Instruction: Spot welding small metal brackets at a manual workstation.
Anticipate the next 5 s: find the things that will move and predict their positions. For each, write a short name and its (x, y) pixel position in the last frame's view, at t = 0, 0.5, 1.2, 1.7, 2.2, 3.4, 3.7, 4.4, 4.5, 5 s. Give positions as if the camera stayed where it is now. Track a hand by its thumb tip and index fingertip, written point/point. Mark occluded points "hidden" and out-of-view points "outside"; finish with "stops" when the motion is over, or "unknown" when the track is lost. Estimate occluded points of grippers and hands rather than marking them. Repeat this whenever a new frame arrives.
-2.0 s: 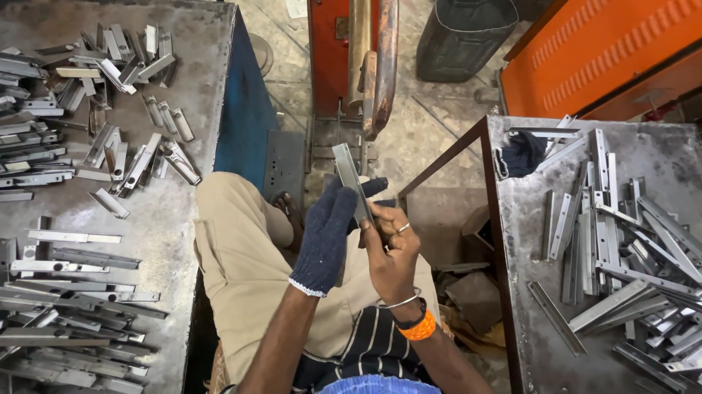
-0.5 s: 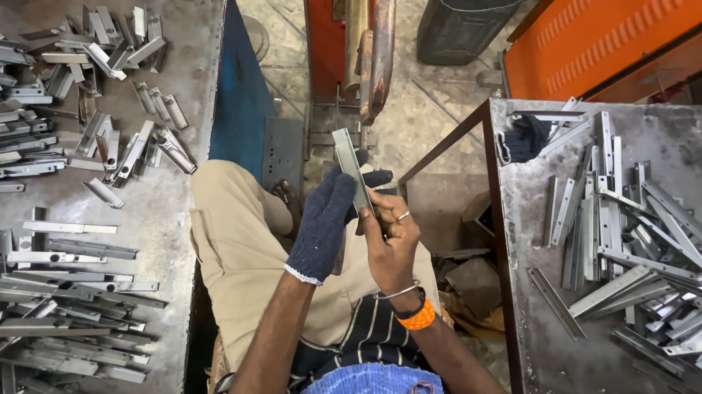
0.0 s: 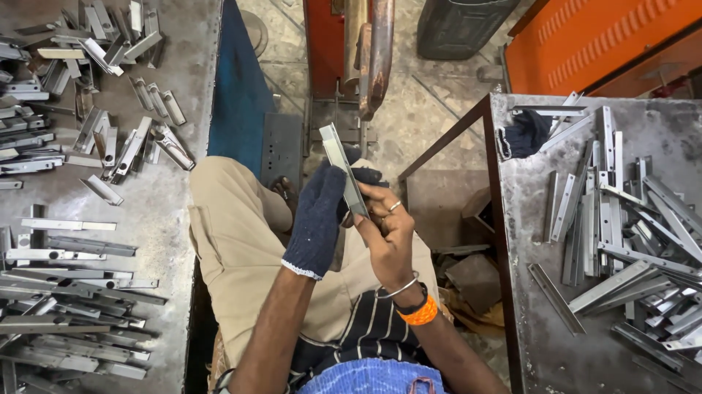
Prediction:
steel channel with nested bracket: (343, 170) (382, 169) (387, 153) (375, 95) (373, 96) (49, 270) hidden hidden hidden hidden
short steel bracket: (103, 189) (103, 189) (103, 189) (103, 189) (103, 189) (103, 189) (103, 189) (131, 193) (149, 194) (361, 188)
left hand: (336, 171)/(354, 174) (378, 178)/(394, 154) (378, 156)/(385, 143) (370, 154)/(374, 153) (379, 163)/(377, 148) (87, 263)/(53, 277) (111, 233)/(82, 231) (137, 202)/(149, 213) (153, 200)/(165, 203) (361, 207)/(350, 192)
right hand: (358, 214)/(356, 185) (389, 213)/(392, 197) (393, 202)/(400, 177) (375, 154)/(388, 113) (376, 163)/(383, 123) (253, 251)/(254, 235) (250, 249)/(249, 234) (286, 225)/(284, 213) (282, 226)/(279, 214) (368, 195)/(365, 203)

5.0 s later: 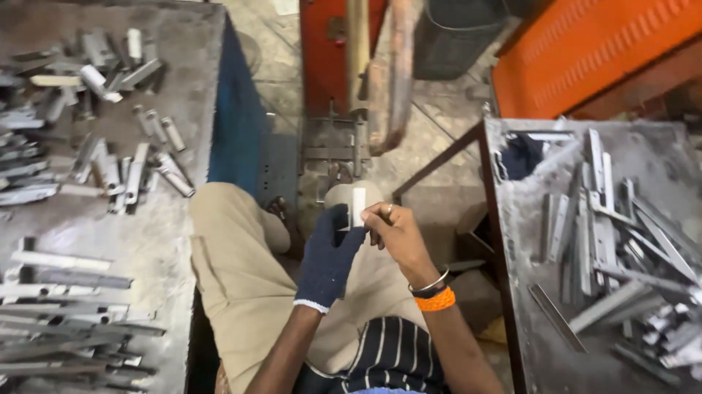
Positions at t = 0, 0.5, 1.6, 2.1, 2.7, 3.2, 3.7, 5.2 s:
short steel bracket: (358, 208) (390, 228) (390, 210) (359, 206) (360, 198) hidden hidden hidden
long steel channel: (547, 227) (551, 201) (410, 213) (371, 210) (369, 207) (373, 201) (377, 200) (390, 193)
left hand: (358, 227)/(346, 212) (392, 221)/(394, 212) (383, 215)/(389, 214) (371, 211)/(378, 204) (372, 205)/(385, 197) (376, 212)/(392, 194) (380, 212)/(394, 194) (396, 203)/(415, 198)
right hand: (364, 214)/(361, 221) (546, 208)/(556, 209) (432, 220)/(425, 213) (384, 236)/(383, 215) (385, 241)/(381, 212) (387, 242)/(387, 220) (388, 241)/(392, 218) (402, 235)/(406, 212)

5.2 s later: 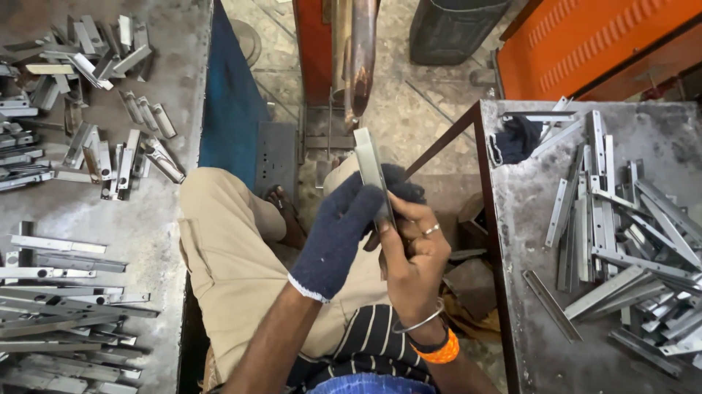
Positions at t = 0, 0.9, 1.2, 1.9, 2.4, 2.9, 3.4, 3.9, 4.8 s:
long steel channel: (374, 178) (368, 161) (359, 119) (365, 124) (277, 177) (5, 306) hidden hidden hidden
short steel bracket: (165, 160) (165, 160) (165, 160) (165, 160) (165, 160) (165, 160) (155, 158) (152, 171) (144, 210)
left hand: (375, 187)/(396, 183) (362, 157)/(377, 154) (361, 165)/(344, 122) (373, 194)/(349, 143) (273, 193)/(290, 187) (58, 301)/(13, 307) (160, 167)/(153, 182) (157, 179)/(144, 165) (142, 214)/(140, 201)
right hand: (383, 221)/(387, 197) (370, 217)/(381, 165) (358, 160)/(370, 117) (370, 180)/(378, 139) (292, 224)/(294, 196) (268, 257)/(264, 235) (282, 245)/(278, 223) stops

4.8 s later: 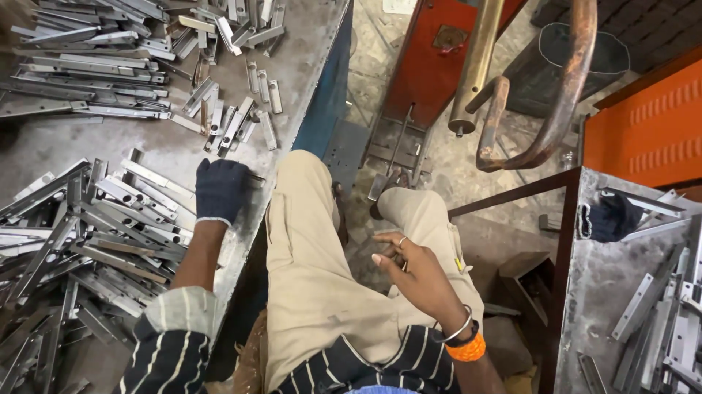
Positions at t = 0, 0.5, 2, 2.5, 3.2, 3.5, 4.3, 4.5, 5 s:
short steel bracket: (244, 174) (233, 158) (495, 276) (500, 280) (490, 274) (483, 265) (441, 254) (447, 244) (453, 233)
long steel channel: (632, 305) (632, 305) (632, 305) (632, 305) (633, 301) (583, 291) (509, 252) (526, 271) (465, 239)
short steel bracket: (254, 178) (237, 169) stops
left hand: (241, 177)/(244, 166) (243, 163)/(238, 167) (511, 275)/(512, 262) (515, 278)/(516, 270) (504, 270)/(507, 264) (502, 263)/(500, 258) (457, 245)/(461, 244) (439, 237)/(448, 228) (466, 250)/(465, 234)
right hand: (377, 260)/(375, 237) (380, 259)/(380, 237) (618, 306)/(676, 317) (609, 305)/(658, 308) (643, 318)/(646, 323) (591, 300)/(589, 302) (511, 252)/(516, 239) (534, 263)/(536, 248) (472, 270)/(482, 247)

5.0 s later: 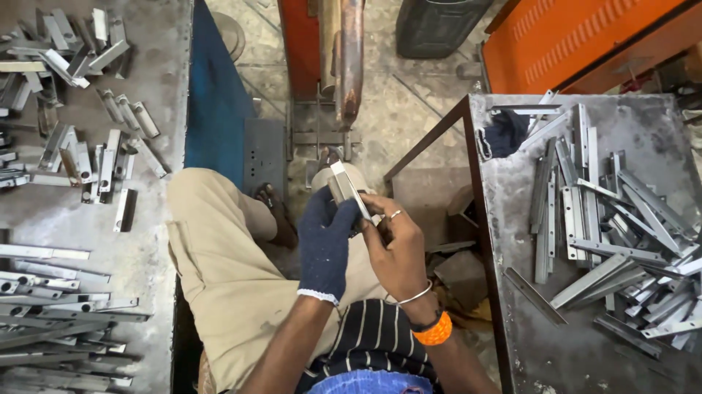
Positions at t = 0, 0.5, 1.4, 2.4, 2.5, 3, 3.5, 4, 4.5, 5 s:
long steel channel: (352, 194) (332, 189) (362, 195) (373, 185) (369, 176) (360, 158) (362, 151) (344, 99) (355, 110) (324, 151)
left hand: (352, 204)/(351, 189) (332, 193)/(348, 189) (360, 211)/(375, 201) (370, 199)/(389, 199) (361, 192)/(383, 191) (348, 158)/(378, 157) (350, 148)/(376, 149) (336, 153)/(329, 120) (359, 169)/(340, 125) (313, 190)/(312, 163)
right hand: (364, 221)/(365, 196) (352, 231)/(350, 195) (378, 236)/(383, 217) (382, 231)/(387, 214) (378, 222)/(382, 203) (366, 195)/(370, 176) (369, 198)/(376, 165) (347, 156)/(356, 111) (359, 170)/(368, 127) (327, 209)/(332, 168)

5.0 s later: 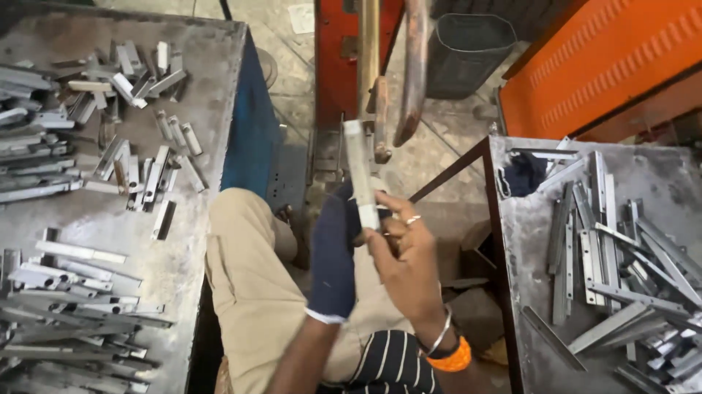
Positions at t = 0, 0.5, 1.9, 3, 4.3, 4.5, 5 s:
long steel channel: (361, 177) (114, 259) (132, 249) stops
short steel bracket: (162, 219) (162, 219) (396, 215) (297, 194) hidden hidden hidden
long steel channel: (553, 338) (553, 338) (550, 313) (332, 211) (340, 198) (343, 198) (349, 198)
left hand: (351, 214)/(350, 189) (133, 262)/(104, 271) (388, 223)/(390, 205) (314, 206)/(315, 193) (332, 206)/(346, 207) (337, 205)/(353, 213) (348, 212)/(357, 222)
right hand: (365, 234)/(372, 196) (285, 268)/(282, 246) (547, 307)/(552, 304) (350, 248)/(352, 221) (357, 232)/(355, 207) (360, 231)/(359, 206) (365, 232)/(365, 205)

